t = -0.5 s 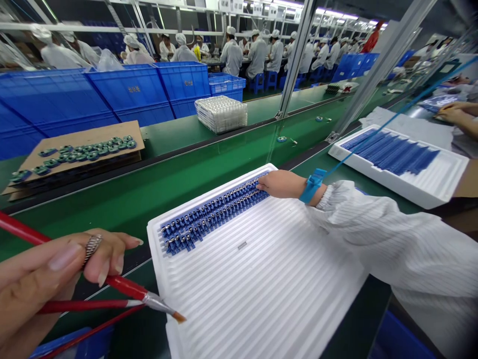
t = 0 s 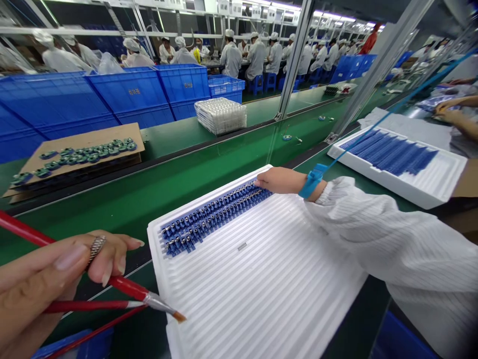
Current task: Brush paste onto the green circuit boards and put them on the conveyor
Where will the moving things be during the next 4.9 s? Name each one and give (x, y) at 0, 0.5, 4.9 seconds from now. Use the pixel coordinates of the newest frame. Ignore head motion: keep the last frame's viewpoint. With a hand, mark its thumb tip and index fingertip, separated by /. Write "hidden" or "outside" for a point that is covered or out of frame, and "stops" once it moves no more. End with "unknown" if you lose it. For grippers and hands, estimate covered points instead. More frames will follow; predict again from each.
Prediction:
right hand: (258, 183)/(263, 187) (263, 190)/(260, 203) (257, 178)/(272, 185)

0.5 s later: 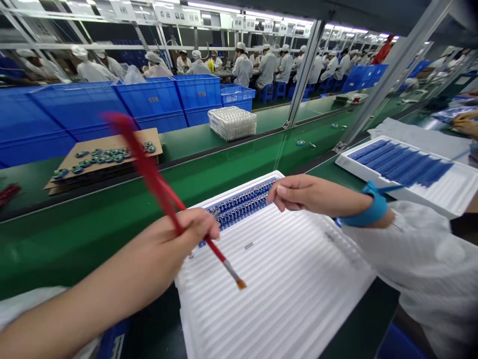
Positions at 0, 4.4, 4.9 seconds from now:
pair of red paintbrushes: (173, 207) hidden (245, 274)
right hand: (272, 192)/(269, 204) (266, 182)/(280, 189) (279, 223)/(271, 237)

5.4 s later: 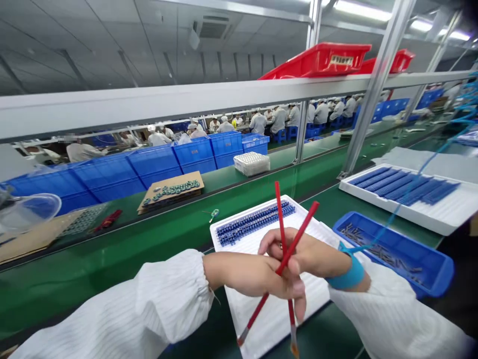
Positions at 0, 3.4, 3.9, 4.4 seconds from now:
pair of red paintbrushes: (284, 265) hidden hidden (199, 264)
left hand: (307, 275)/(291, 305) outside/(174, 341) outside/(171, 338) outside

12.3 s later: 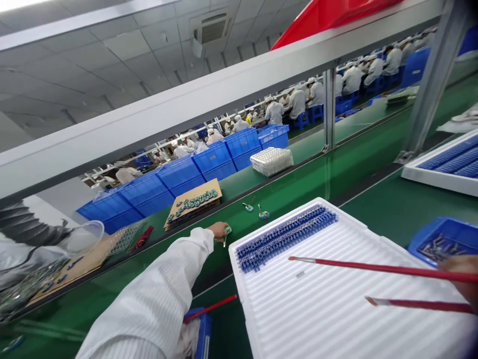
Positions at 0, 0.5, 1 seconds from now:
green circuit board with wires: (227, 230) (235, 228) (245, 223)
green circuit board with wires: (249, 207) (255, 204) (229, 221)
left hand: (234, 228)/(233, 226) (257, 209)/(255, 204) (231, 227)/(239, 214)

